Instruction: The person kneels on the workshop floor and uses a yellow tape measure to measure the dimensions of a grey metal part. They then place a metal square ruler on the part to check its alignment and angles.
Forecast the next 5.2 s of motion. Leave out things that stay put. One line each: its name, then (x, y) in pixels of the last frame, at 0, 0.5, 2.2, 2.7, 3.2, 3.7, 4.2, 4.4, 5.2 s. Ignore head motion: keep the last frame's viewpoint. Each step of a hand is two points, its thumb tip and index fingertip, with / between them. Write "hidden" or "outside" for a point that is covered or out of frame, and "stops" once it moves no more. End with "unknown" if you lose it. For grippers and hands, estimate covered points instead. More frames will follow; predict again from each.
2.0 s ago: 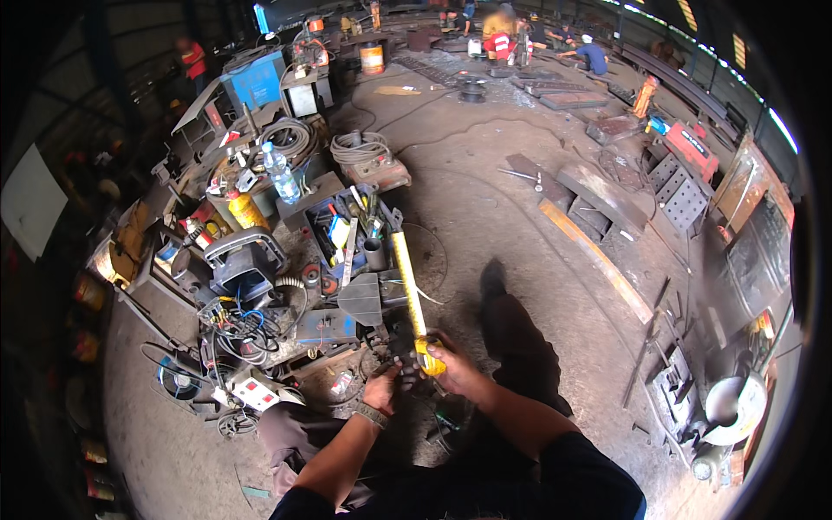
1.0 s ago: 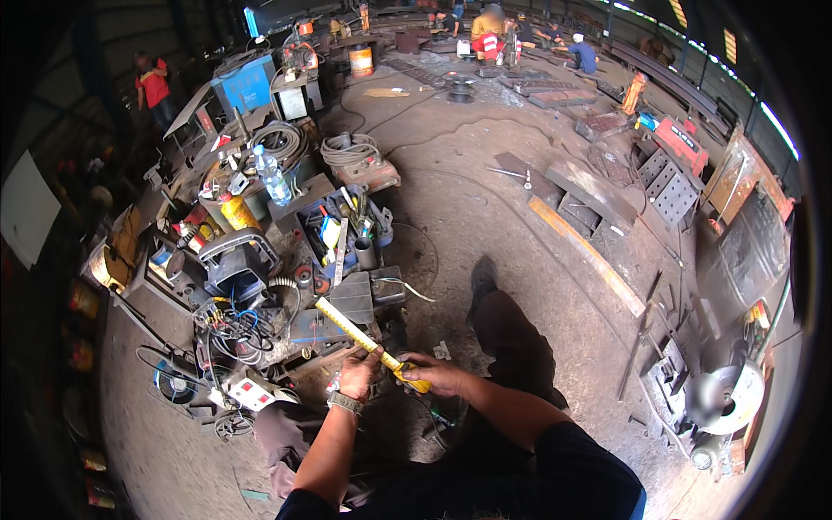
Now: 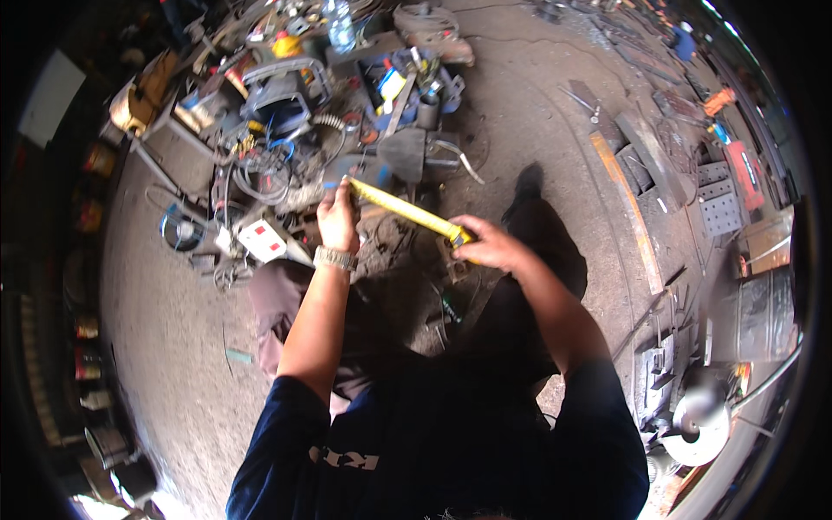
yellow tape measure: (460, 238) (499, 183) (481, 164) stops
left hand: (345, 181)/(346, 193) (374, 196)/(377, 200) (390, 190)/(384, 154) (392, 181)/(381, 149) stops
right hand: (457, 256)/(448, 227) (499, 203)/(489, 176) (484, 181)/(475, 164) stops

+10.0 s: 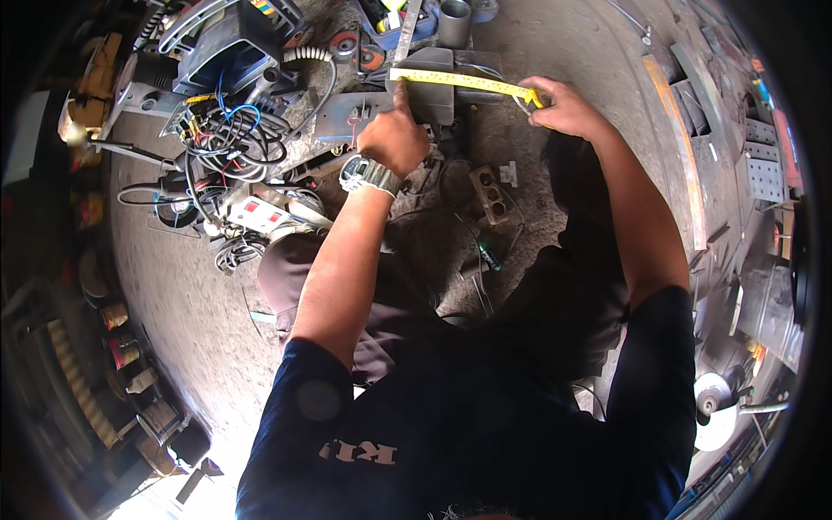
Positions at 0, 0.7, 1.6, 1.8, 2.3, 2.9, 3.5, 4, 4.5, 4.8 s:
yellow tape measure: (533, 97) (535, 98) (489, 128) (480, 129) (477, 128) (476, 126) (506, 126) (545, 106) (505, 151) (483, 161)
left hand: (417, 128)/(393, 81) (420, 133)/(395, 84) (400, 176)/(363, 128) (376, 169)/(347, 121) (373, 163)/(350, 115) (374, 161)/(348, 117) (401, 177)/(392, 169) (451, 166)/(461, 155) (471, 129)/(487, 130) (457, 134)/(471, 133)
right hand: (533, 120)/(520, 89) (538, 117)/(522, 90) (485, 150)/(479, 113) (471, 153)/(468, 116) (468, 153)/(466, 114) (471, 150)/(465, 111) (504, 149)/(493, 114) (544, 124)/(529, 96) (494, 165)/(492, 137) (471, 164)/(471, 142)

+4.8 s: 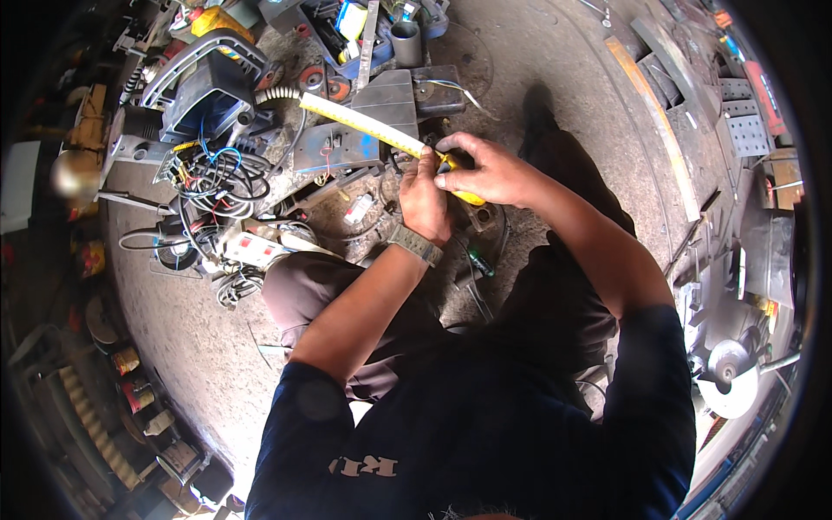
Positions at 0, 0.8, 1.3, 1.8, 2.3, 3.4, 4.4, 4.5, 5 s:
yellow tape measure: (452, 170) (460, 196) (494, 154) (517, 112) (521, 107) (516, 103) (502, 98) stops
left hand: (424, 150)/(439, 146) (425, 164)/(444, 150) (457, 129)/(473, 121) (484, 106)/(491, 96) (484, 97)/(498, 99) (456, 98)/(465, 111) (421, 170)/(415, 126) (408, 177)/(402, 129) (403, 165)/(379, 106)
right hand: (439, 176)/(439, 154) (448, 165)/(440, 169) (510, 95)/(504, 84) (519, 106)/(528, 87) (522, 115)/(525, 90) (519, 113)/(517, 83) (502, 109)/(500, 77) stops

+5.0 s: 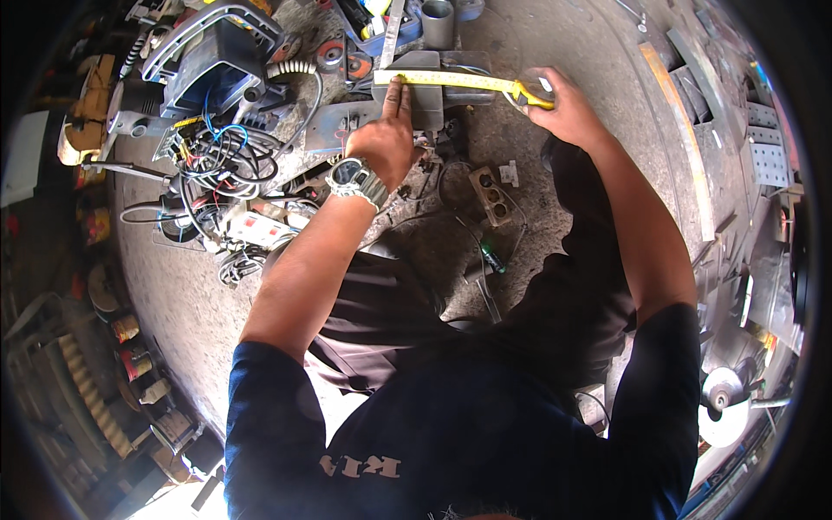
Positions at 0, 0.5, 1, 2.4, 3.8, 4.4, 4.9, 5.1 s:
left hand: (423, 152)/(402, 87) (427, 146)/(398, 87) (421, 146)/(397, 87) (420, 131)/(402, 87) (414, 135)/(406, 91) (411, 126)/(406, 87) stops
right hand: (529, 106)/(533, 70) (532, 107)/(532, 70) (525, 110)/(530, 74) (523, 117)/(531, 78) stops

